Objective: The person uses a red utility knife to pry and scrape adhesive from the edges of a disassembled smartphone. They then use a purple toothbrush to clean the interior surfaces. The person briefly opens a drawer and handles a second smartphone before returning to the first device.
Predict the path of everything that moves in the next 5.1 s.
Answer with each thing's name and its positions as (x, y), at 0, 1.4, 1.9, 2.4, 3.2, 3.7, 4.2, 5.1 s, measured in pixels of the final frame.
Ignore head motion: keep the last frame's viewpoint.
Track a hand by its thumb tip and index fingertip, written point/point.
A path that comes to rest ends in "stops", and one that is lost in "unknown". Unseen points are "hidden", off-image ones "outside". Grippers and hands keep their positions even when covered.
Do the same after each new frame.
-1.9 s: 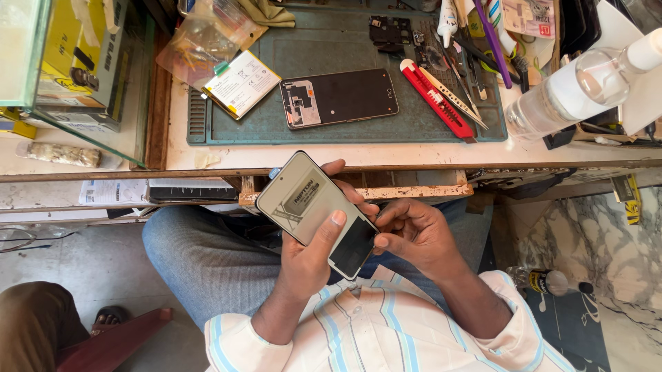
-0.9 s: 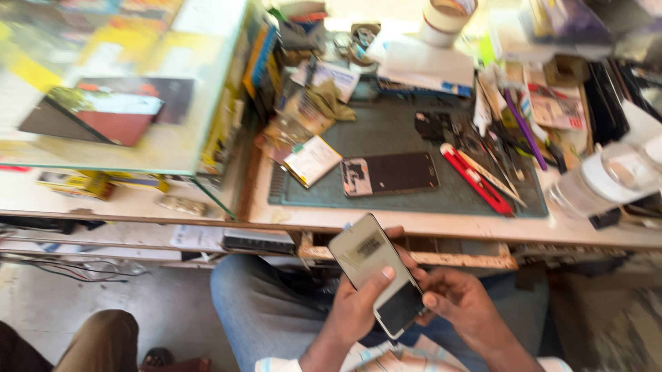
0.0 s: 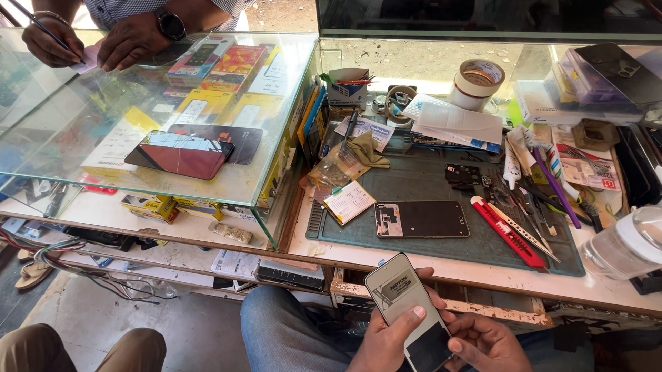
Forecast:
silver-backed phone display panel: (412, 315) (503, 161) (478, 113) (463, 110) (451, 124) stops
disassembled black smartphone: (422, 219) (422, 219) (422, 219) (422, 219) (422, 219) (422, 219) (422, 219) (419, 247)
left hand: (422, 309)/(426, 273) (414, 291)/(421, 274) (416, 303)/(426, 290) (415, 311)/(426, 303) (409, 322)/(419, 313) (394, 315)/(403, 309) (414, 250)/(405, 206) (418, 273)/(393, 213)
right hand: (452, 337)/(447, 329) (521, 174)/(507, 163) (476, 114)/(471, 118) (464, 112)/(460, 114) (459, 123)/(453, 134) (476, 235)/(469, 228) (475, 298)/(470, 295) (521, 257)/(523, 241)

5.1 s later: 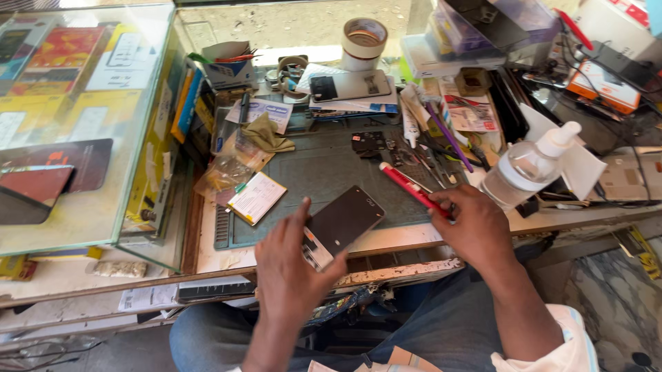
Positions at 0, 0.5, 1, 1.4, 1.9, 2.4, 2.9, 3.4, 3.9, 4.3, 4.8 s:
red utility knife: (416, 190) (404, 194) (424, 185) (429, 211) (400, 206) (361, 203) (366, 211) (328, 219) (314, 219) (315, 213) (313, 212)
left hand: (340, 256)/(302, 200) (346, 252)/(308, 199) (347, 249)/(310, 200) (347, 263)/(301, 204) (333, 276)/(281, 225) (335, 274)/(286, 234) stops
right hand: (432, 212)/(433, 195) (427, 214)/(433, 196) (468, 196)/(487, 181) (478, 201)/(475, 182) (452, 192)/(452, 171) (434, 206)/(428, 178) (440, 214)/(423, 184) (377, 229)/(372, 205) (325, 235)/(318, 219) stops

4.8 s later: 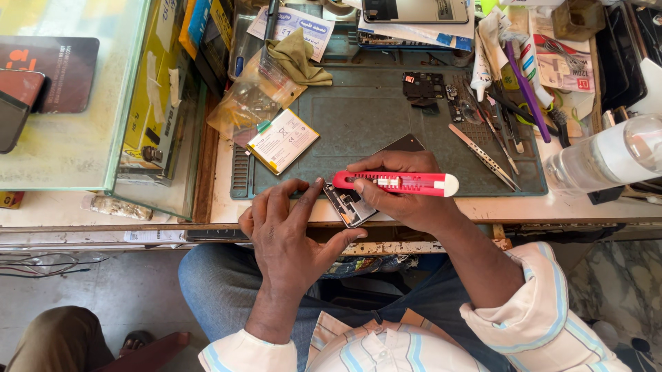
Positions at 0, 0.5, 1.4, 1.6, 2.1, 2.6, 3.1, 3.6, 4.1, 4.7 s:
disassembled black smartphone: (376, 181) (376, 180) (375, 180) (375, 180) (377, 179) (377, 180) (375, 179) (375, 180) (391, 155) (383, 221)
red utility knife: (395, 183) (394, 182) (396, 181) (396, 181) (401, 186) (402, 185) (402, 182) (470, 192) (526, 219) (545, 230)
left hand: (365, 235)/(319, 183) (365, 234)/(318, 182) (363, 232)/(319, 181) (362, 232)/(319, 181) (360, 231)/(319, 183) (360, 231)/(319, 183) (359, 230)/(317, 183) (361, 230)/(317, 179) (401, 187)/(354, 119) (335, 193)/(351, 149)
right hand: (359, 187)/(353, 171) (359, 187)/(353, 172) (361, 186)/(354, 172) (361, 188)/(353, 172) (362, 196)/(353, 183) (364, 194)/(353, 185) (365, 195)/(354, 185) (434, 177)/(437, 156) (508, 205)/(503, 182) (515, 210)/(529, 182)

